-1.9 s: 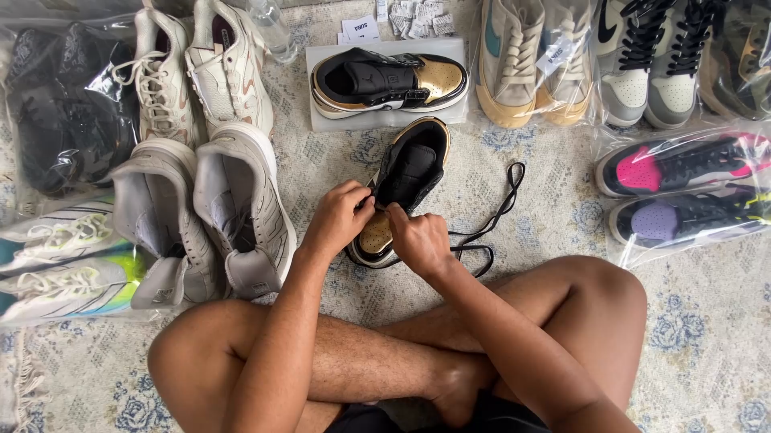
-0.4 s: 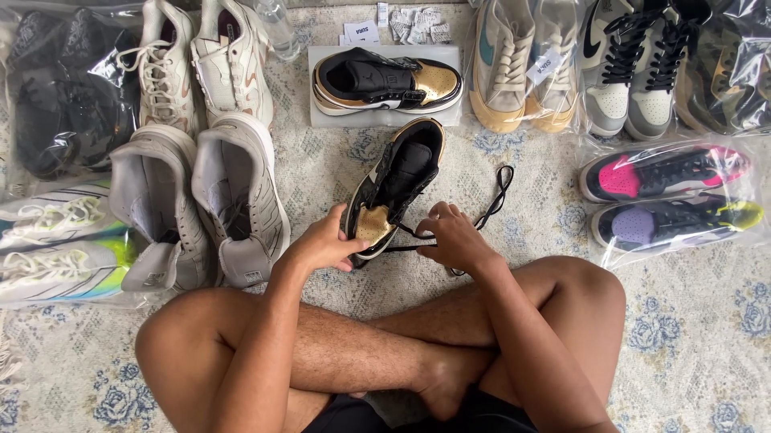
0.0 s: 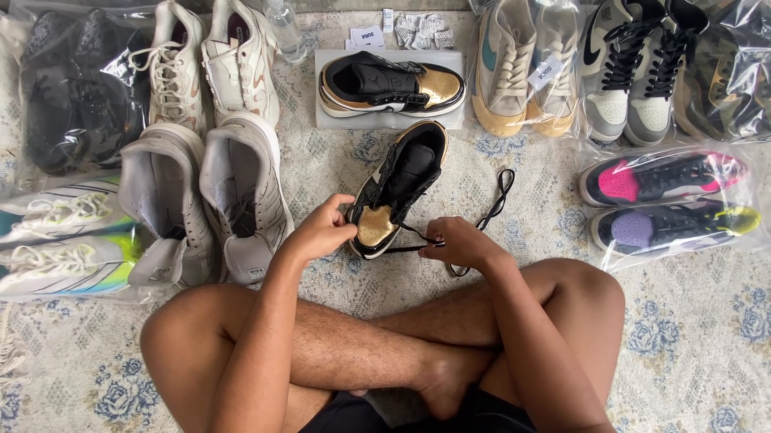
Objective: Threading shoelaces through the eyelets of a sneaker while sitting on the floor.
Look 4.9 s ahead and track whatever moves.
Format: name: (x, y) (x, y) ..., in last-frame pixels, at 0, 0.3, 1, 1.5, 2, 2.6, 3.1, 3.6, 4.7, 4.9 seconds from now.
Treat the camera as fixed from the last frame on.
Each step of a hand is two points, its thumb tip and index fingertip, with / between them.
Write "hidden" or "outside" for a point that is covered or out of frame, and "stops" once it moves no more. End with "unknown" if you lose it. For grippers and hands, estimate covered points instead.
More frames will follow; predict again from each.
black shoelace: (472, 231) (429, 236) (366, 220) (343, 216) (384, 222) (372, 223) (367, 250) (356, 272) stops
left hand: (350, 233)/(348, 202) (346, 221)/(349, 195) (255, 199)/(265, 143) (199, 193)/(168, 130) (359, 223)/(365, 204) (367, 250)/(356, 252) (382, 212)/(384, 202) (391, 210)/(388, 211) (391, 212)/(384, 209) (391, 206)/(384, 206)
right hand: (425, 254)/(434, 247) (428, 254)/(438, 246) (466, 222)/(450, 207) (520, 178)/(487, 166) (429, 244)/(426, 230) (398, 266)/(404, 259) (408, 223)/(418, 222) (397, 224)/(408, 221) (395, 217)/(400, 210) (392, 219)/(394, 208)

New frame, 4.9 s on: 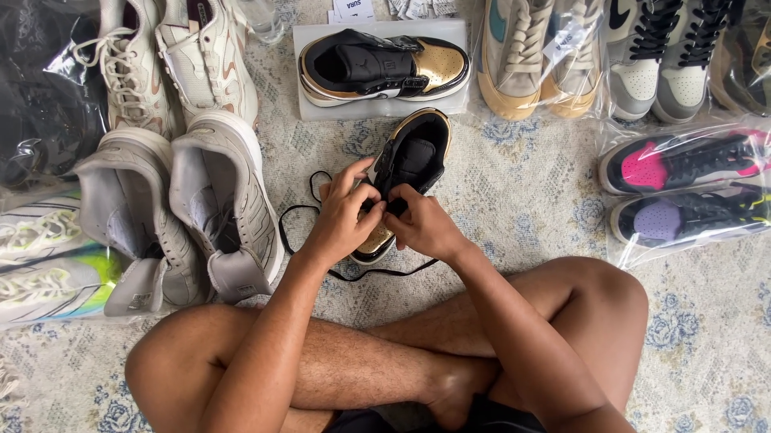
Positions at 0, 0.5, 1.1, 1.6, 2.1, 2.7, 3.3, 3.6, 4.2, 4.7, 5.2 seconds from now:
black shoelace: (349, 278) (350, 276) (350, 276) (352, 276) (347, 276) (349, 275) (349, 275) (352, 275) (380, 269) (415, 231) (422, 193)
left hand: (383, 205)/(375, 204) (384, 196)/(379, 196) (389, 193)/(388, 194) (367, 211)/(375, 169) (368, 210)/(369, 167) (392, 189)/(395, 185) (396, 192)/(398, 176) (416, 216)/(374, 143) (413, 239)/(371, 167) stops
right hand: (385, 221)/(387, 205) (394, 200)/(395, 200) (396, 189)/(395, 185) (407, 182)/(406, 186) (406, 186)/(405, 194) (389, 191)/(389, 195) (389, 192)/(393, 202) (398, 183)/(401, 192) (411, 168)/(410, 175) (446, 140)/(446, 165) (516, 112)/(501, 126)

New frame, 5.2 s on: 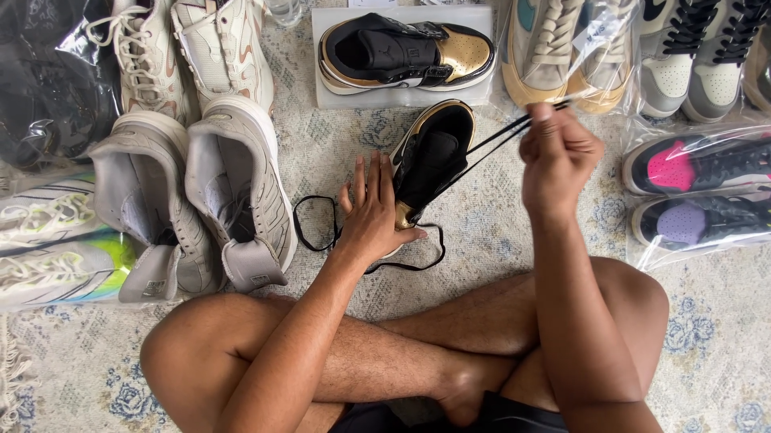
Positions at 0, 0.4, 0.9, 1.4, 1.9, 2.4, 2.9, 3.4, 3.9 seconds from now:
black shoelace: (441, 190) (448, 180) (446, 180) (442, 184) (429, 200) (429, 197) (428, 195) (416, 186) (418, 177)
left hand: (425, 236)/(386, 161) (419, 233)/(385, 167) (378, 210)/(378, 200) (390, 197)/(377, 182) (423, 197)/(404, 183) (416, 194)/(406, 188) (408, 190)/(405, 189) (415, 187)/(409, 181) (416, 186)/(405, 190)
right hand: (546, 108)/(528, 123) (543, 105)/(529, 120) (531, 108)/(513, 114) (539, 103)/(520, 106) (517, 107)/(498, 115) (508, 113)/(491, 124) (501, 115)/(502, 82) (478, 129)/(493, 107) (453, 147)/(460, 143)

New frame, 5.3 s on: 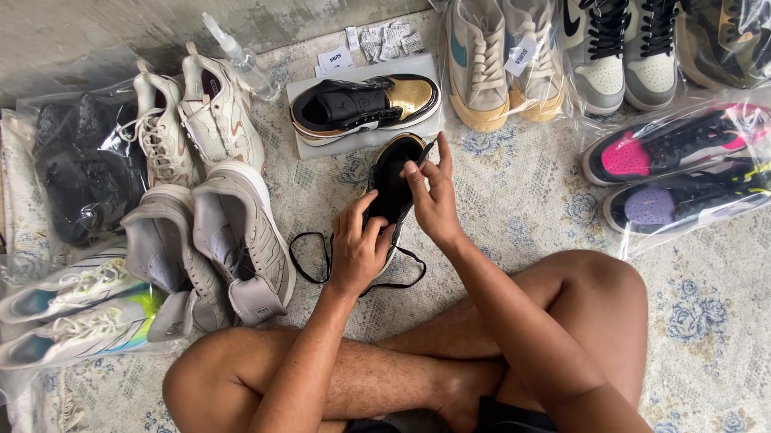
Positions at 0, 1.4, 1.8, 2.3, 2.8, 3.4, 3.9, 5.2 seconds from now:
black and gold sneaker: (390, 202) (348, 206) stops
black shoelace: (401, 216) (369, 237) (369, 235) (372, 236) (375, 237) (373, 238) (372, 240) (343, 210)
left hand: (393, 223)/(385, 226) (348, 207)/(352, 200) (351, 208)/(349, 202) (354, 208)/(353, 197) (355, 208)/(359, 206) (353, 204)/(355, 200) (351, 205)/(353, 199) (290, 186)/(290, 180)
right hand: (408, 164)/(399, 174) (376, 197)/(362, 193) (364, 209)/(354, 199) (368, 204)/(371, 193) (365, 209)/(366, 201) (361, 209)/(356, 199) (360, 215)/(367, 213) (363, 213)/(360, 225)

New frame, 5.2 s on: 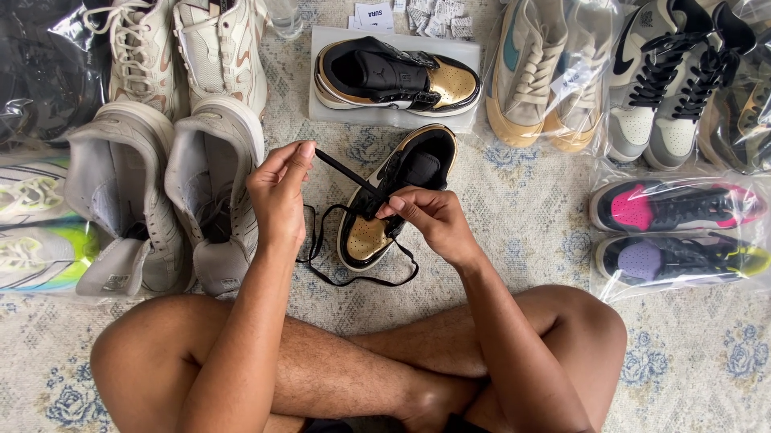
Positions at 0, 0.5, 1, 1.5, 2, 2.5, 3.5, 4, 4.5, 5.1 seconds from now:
black shoelace: (367, 192) (359, 200) (357, 200) (358, 204) (393, 277) (379, 233) (385, 245) (391, 233) (390, 224) (418, 224)
left hand: (309, 149)/(309, 143) (285, 142)/(287, 136) (280, 140)/(282, 134) (303, 153)/(303, 148) (386, 256)/(391, 261) (378, 281)/(382, 278) (343, 213)/(361, 207) (391, 246)/(375, 181) stops
right hand: (393, 201)/(384, 213) (381, 216)/(377, 225) (378, 222)/(377, 226) (374, 225)/(374, 226) (380, 218)/(375, 220) (379, 217)/(374, 221) (389, 215)/(387, 219) (389, 209)/(385, 213) (387, 208)/(385, 211) (421, 215)/(418, 217)

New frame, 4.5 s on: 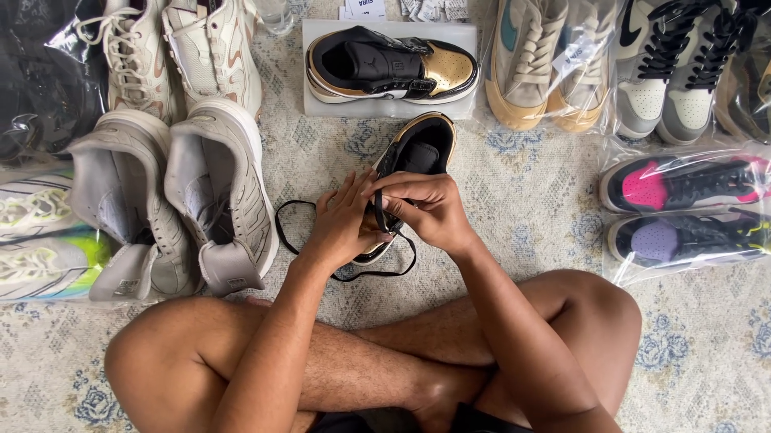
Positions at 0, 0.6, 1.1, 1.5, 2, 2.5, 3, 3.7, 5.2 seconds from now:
black shoelace: (382, 219) (406, 218) (415, 208) (418, 191) (430, 185) (432, 183) (418, 196) (428, 186) (432, 182)
left hand: (393, 240)/(374, 176) (395, 238)/(374, 177) (394, 238)/(375, 176) (354, 227)/(347, 199) (344, 222)/(357, 192) (312, 225)/(328, 157) (233, 247)/(268, 134) (398, 235)/(377, 243) (397, 239)/(390, 238)
right hand: (378, 203)/(376, 206) (407, 209)/(405, 211) (413, 199)/(411, 199) (428, 170)/(423, 172) (460, 155)/(451, 156) (487, 141)/(476, 137) (486, 143)/(477, 137) (494, 139)/(484, 136) (465, 146)/(456, 147)

